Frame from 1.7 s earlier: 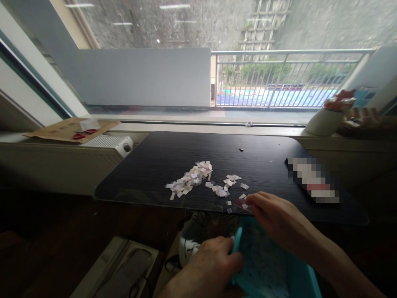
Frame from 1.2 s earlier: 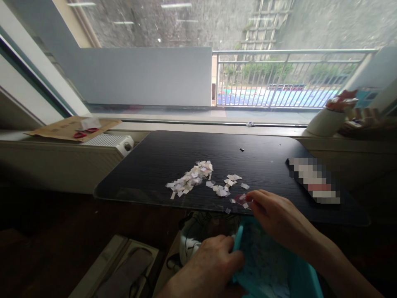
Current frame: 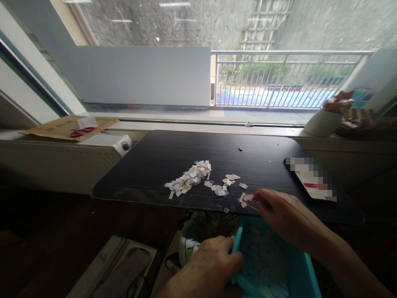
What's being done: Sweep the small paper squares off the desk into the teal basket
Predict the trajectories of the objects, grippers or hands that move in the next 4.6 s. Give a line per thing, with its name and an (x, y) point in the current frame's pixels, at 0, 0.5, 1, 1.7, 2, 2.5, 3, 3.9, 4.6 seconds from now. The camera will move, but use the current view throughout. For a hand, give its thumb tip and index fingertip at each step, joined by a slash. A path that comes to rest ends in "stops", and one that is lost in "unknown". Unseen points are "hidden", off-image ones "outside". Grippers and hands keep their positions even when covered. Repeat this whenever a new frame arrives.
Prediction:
teal plastic basket: (273, 260) (275, 260) (271, 259) (263, 257) (260, 259) (262, 260) (270, 264) (266, 260) (263, 261)
translucent red protractor: (249, 199) (248, 200) (247, 199) (267, 205) (270, 209) (244, 208) (240, 208) (263, 201) (258, 179)
left hand: outside/(235, 276) outside/(238, 276) (239, 297)/(236, 274) (228, 280)/(225, 269) (222, 280)/(222, 272) (228, 280)/(227, 267) (240, 294)/(237, 271) (231, 291)/(229, 274) (226, 297)/(227, 278)
right hand: (259, 200)/(255, 205) (260, 199)/(256, 204) (259, 201)/(255, 204) (269, 206)/(260, 208) (271, 210)/(261, 212) (254, 210)/(246, 213) (251, 216)/(244, 222) (268, 198)/(265, 201) (239, 201)/(235, 203)

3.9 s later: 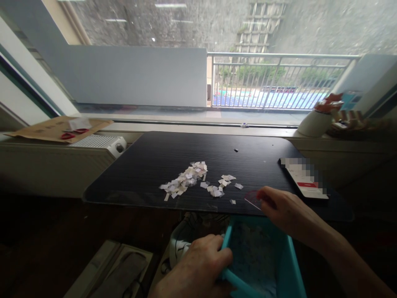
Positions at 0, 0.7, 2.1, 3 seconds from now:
translucent red protractor: (255, 200) (251, 180) stops
left hand: (227, 291)/(224, 274) (222, 297)/(223, 278) (217, 281)/(223, 274) (220, 285)/(221, 276)
right hand: (262, 197)/(259, 200) (234, 201)/(230, 203) (235, 191)/(230, 191) (248, 184)/(241, 184)

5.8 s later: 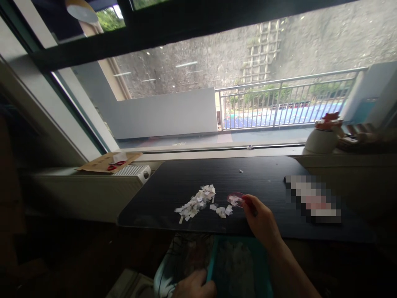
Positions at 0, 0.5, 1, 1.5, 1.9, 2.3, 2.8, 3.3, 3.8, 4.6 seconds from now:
teal plastic basket: hidden hidden (252, 278) (272, 280) (273, 284) (269, 282) (264, 282) (265, 284) stops
translucent red protractor: (239, 199) (243, 204) (243, 213) (240, 210) (237, 212) (232, 219) (227, 219) (224, 218) (219, 216) (222, 222)
right hand: (245, 205)/(242, 198) (251, 208)/(247, 199) (252, 218)/(247, 208) (250, 217)/(243, 210) (247, 218)/(241, 211) (243, 221)/(237, 214) (238, 226)/(231, 220) (236, 219)/(230, 211) (231, 220)/(224, 214) (234, 221)/(227, 217)

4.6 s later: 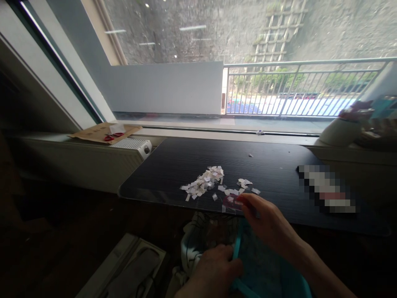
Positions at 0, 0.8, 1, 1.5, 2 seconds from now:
translucent red protractor: (234, 203) (231, 211) (241, 196) (248, 195) (239, 200)
left hand: outside/(236, 276) outside/(234, 278) outside/(234, 277) stops
right hand: (247, 204)/(239, 198) (246, 213)/(237, 208) (252, 204)/(244, 198) (262, 203)/(253, 195) (252, 203)/(243, 198)

